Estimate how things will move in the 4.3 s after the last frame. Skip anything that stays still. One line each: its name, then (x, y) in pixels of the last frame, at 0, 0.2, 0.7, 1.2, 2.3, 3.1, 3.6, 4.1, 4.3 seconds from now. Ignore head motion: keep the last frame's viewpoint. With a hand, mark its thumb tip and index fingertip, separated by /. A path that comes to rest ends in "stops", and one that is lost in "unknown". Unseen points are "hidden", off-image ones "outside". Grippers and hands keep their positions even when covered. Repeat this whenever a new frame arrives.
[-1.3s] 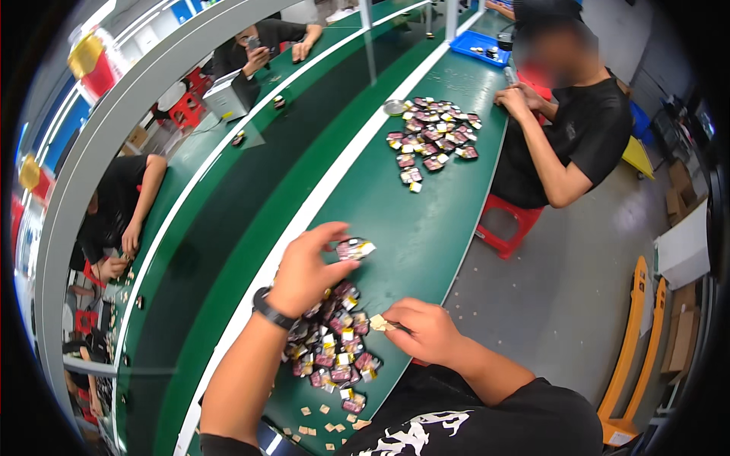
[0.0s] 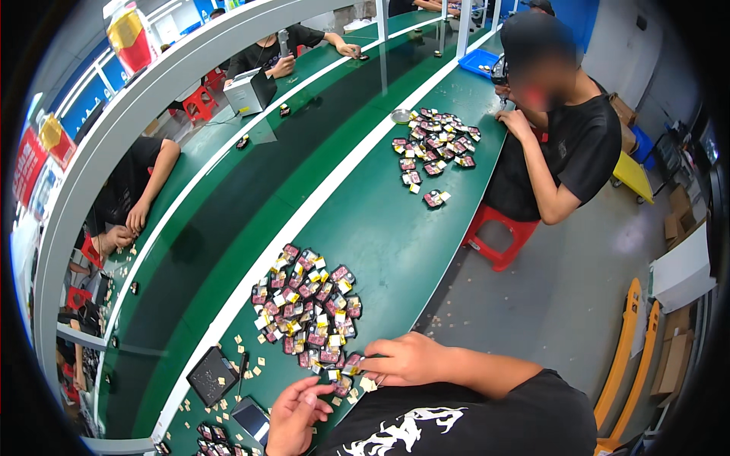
black casing with red circuit board: (342, 384) (332, 401) (278, 412) (263, 421) (272, 420) (280, 424) stops
metal tweezers with paper scraps stuck on: (374, 382) (360, 416) (323, 390) (297, 416) (303, 414) (299, 407) stops
left hand: (313, 396)/(318, 380) (316, 403)/(325, 387) (276, 409)/(274, 397) (265, 424)/(262, 407) (276, 422)/(270, 415) (288, 424)/(278, 420) (289, 427)/(280, 421) (293, 431)/(282, 420) (295, 430)/(288, 418)
right hand: (375, 378)/(364, 367) (357, 411)/(347, 403) (324, 406)/(316, 398) (296, 426)/(299, 416) (306, 435)/(292, 418) (296, 421)/(290, 415) (296, 421)/(287, 417) (287, 419)/(288, 414) (288, 419)/(289, 416)

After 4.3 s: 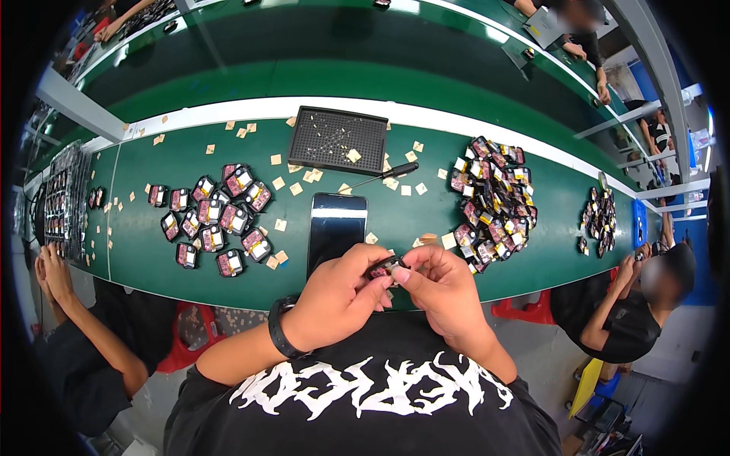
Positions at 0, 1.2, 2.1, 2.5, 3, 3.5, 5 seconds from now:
black casing with red circuit board: (384, 269) (342, 279) (348, 288) (351, 295) (346, 277) (348, 289) (357, 298)
metal tweezers with paper scraps stuck on: (430, 270) (439, 294) (398, 321) (397, 314) (385, 319) (393, 309) (384, 320)
left hand: (384, 283)/(389, 263) (324, 298)/(350, 254) (325, 303)/(355, 266) (327, 308)/(361, 271) (351, 315)/(358, 253) (333, 306)/(356, 263) (336, 305)/(368, 268)
right hand: (403, 269)/(400, 264) (428, 309)/(431, 288) (409, 318)/(395, 307) (419, 310)/(411, 304) (409, 319)/(398, 309) (420, 307)/(410, 299) (411, 316)/(402, 313)

